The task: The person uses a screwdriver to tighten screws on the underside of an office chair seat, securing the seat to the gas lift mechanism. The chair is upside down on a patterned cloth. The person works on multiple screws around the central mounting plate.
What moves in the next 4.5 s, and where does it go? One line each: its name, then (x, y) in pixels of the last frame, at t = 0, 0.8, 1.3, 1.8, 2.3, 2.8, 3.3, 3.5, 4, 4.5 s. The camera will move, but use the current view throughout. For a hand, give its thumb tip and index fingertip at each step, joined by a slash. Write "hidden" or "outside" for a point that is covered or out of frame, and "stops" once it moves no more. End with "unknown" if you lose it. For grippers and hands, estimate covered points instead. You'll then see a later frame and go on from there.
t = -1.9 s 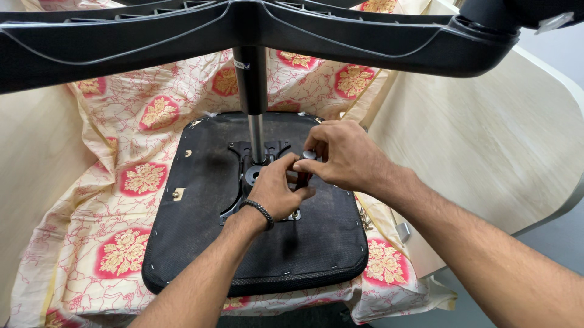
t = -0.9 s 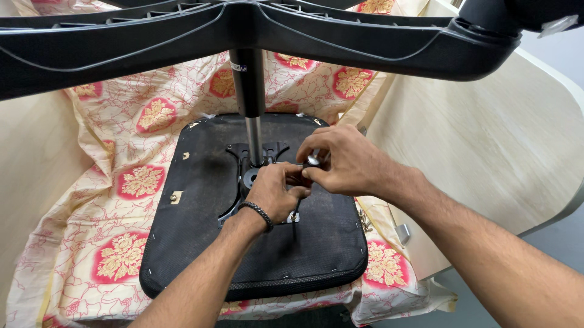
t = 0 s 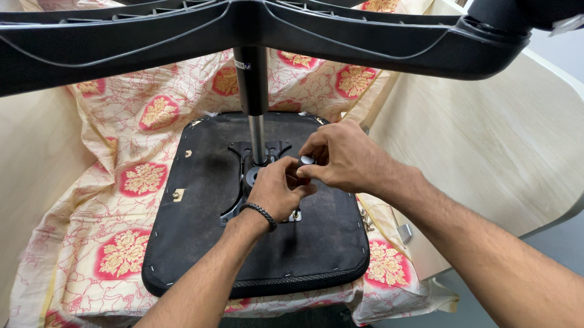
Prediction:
left hand: (313, 188)/(306, 174) (314, 195)/(305, 181) (314, 198)/(307, 181) (310, 193)/(312, 183) (313, 196)/(314, 186) (311, 197)/(311, 181) (306, 190)/(312, 182) (305, 189)/(311, 185) (306, 194)/(313, 186) (299, 200)/(307, 186)
right hand: (302, 174)/(307, 160) (296, 169)/(325, 169) (302, 171)/(319, 165) (306, 176)/(307, 164) (300, 170)/(328, 170) (307, 178)/(326, 174) (304, 179)/(322, 165) (304, 177)/(332, 173) (305, 172)/(334, 173) (306, 192)/(311, 185)

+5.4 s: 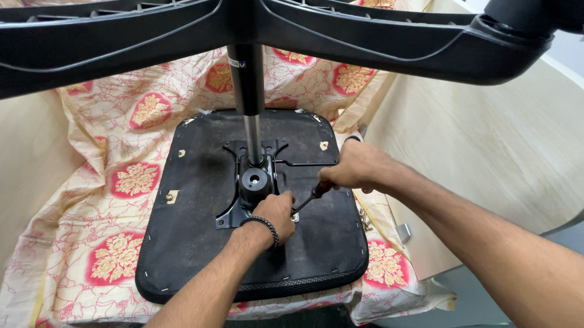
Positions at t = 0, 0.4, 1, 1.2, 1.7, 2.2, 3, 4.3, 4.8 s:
red and black screwdriver: (318, 190) (329, 205) (308, 235) (302, 243) (296, 250) (303, 243) (273, 243) (275, 238) (264, 194)
brass screw: hidden hidden hidden hidden (373, 208) (372, 185) (254, 241) (215, 229) (216, 233)
left hand: (284, 219)/(287, 203) (298, 203)/(290, 196) (273, 207)/(276, 211) (269, 212)/(274, 219) (263, 222)/(269, 225) (264, 222)/(272, 233) (252, 241)/(253, 234) (207, 230)/(212, 222) (210, 229)/(214, 218)
right hand: (325, 177)/(349, 186) (343, 214)/(344, 216) (373, 213)/(369, 210) (375, 214)/(370, 205) (372, 213)/(370, 208) (363, 191)/(369, 187) (257, 245)/(258, 236) (273, 250)/(281, 241) (235, 212)/(266, 171)

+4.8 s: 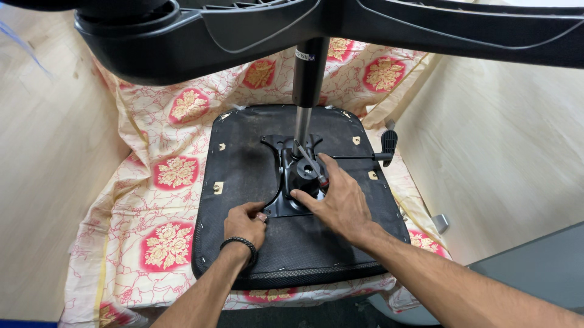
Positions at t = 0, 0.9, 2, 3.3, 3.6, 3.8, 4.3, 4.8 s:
red and black screwdriver: (321, 179) (322, 171) (330, 165) (327, 169) (311, 194) (289, 217) (245, 200) (224, 187)
black chair base with gas lift and mounting plate: (309, 77) (313, 78) (323, 80) (320, 80) (318, 84) stops
left hand: (261, 214)/(262, 204) (264, 217)/(262, 204) (268, 221)/(270, 199) (268, 217)/(271, 204) (268, 220)/(269, 206) (265, 219)/(264, 203) (240, 223)/(244, 216) (248, 225)/(243, 230)
right hand: (295, 196)/(322, 157) (299, 188)/(313, 158) (309, 192)/(311, 163) (309, 188)/(316, 147) (309, 199)/(317, 195) (279, 224)/(283, 221) (235, 204)/(249, 207) (214, 192)/(224, 191)

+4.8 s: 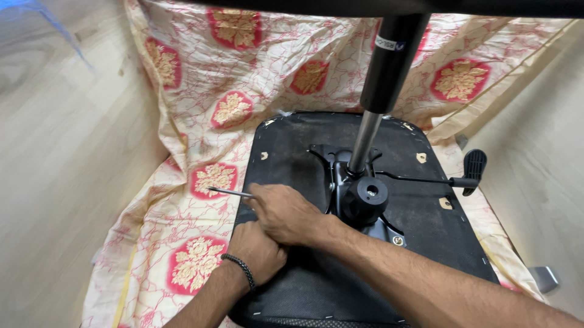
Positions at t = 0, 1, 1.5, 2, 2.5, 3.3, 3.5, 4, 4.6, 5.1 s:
red and black screwdriver: (257, 198) (270, 202) (351, 261) (361, 262) (380, 256) (413, 267) (443, 256) (451, 237) (432, 223) (422, 224)
left hand: (280, 243)/(273, 248) (279, 244)/(273, 245) (296, 234)/(294, 225) (305, 234)/(305, 221) (310, 234)/(309, 224) stops
right hand: (246, 203)/(257, 202) (268, 206)/(281, 208) (348, 272)/(360, 275) (357, 273)/(363, 276) (360, 269)/(385, 266) (425, 282)/(418, 269) (456, 264)/(450, 260) (456, 235)/(451, 238) (450, 221)/(452, 216) (450, 219)/(442, 214)

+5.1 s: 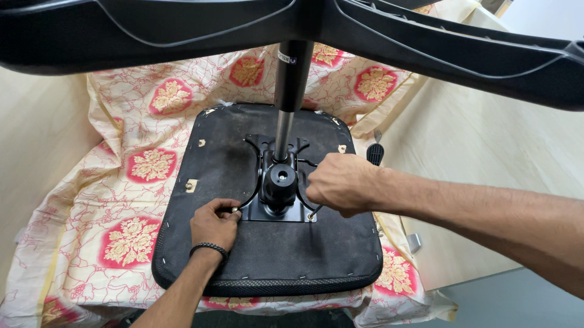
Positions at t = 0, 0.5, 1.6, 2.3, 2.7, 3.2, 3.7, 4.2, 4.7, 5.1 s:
red and black screwdriver: (324, 201) (329, 195) (326, 192) (326, 192) (325, 194) (325, 191) (327, 191) (330, 191) (328, 189) (328, 186)
right hand: (344, 197)/(339, 193) (341, 191)/(348, 196) (333, 185)/(333, 182) (336, 187)/(329, 186) (332, 184)/(335, 183) (332, 191)/(323, 188) (320, 196)/(321, 175) (330, 177)/(358, 185) (335, 184)/(322, 176) (335, 185)/(329, 171)

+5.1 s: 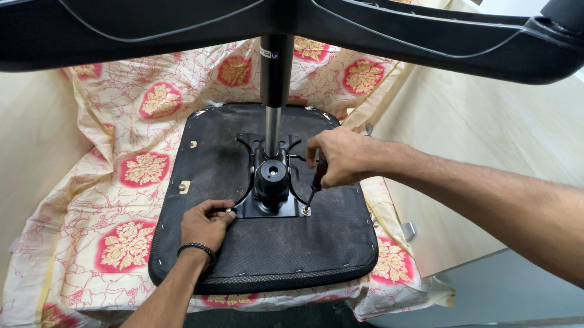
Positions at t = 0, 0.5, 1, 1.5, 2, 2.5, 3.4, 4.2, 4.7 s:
red and black screwdriver: (318, 182) (321, 182) (320, 185) (321, 187) (320, 188) (325, 186) (312, 207) (302, 202) (301, 200)
brass screw: (306, 210) (306, 211) (307, 212) (306, 212) (303, 214) (301, 213) (273, 238) stops
left hand: (234, 215)/(233, 205) (234, 215)/(232, 205) (238, 214)/(232, 206) (281, 226)/(279, 221) (303, 224)/(301, 206) (299, 220)/(298, 209) (229, 220)/(228, 202) (230, 218)/(234, 203) (235, 220)/(236, 202)
right hand: (325, 181)/(318, 167) (321, 162)/(347, 170) (325, 183)/(329, 174) (319, 180)/(336, 167) (326, 175)/(344, 180) (344, 178)/(337, 175) (301, 228)/(309, 198) (299, 213)/(310, 201) (300, 212)/(307, 202)

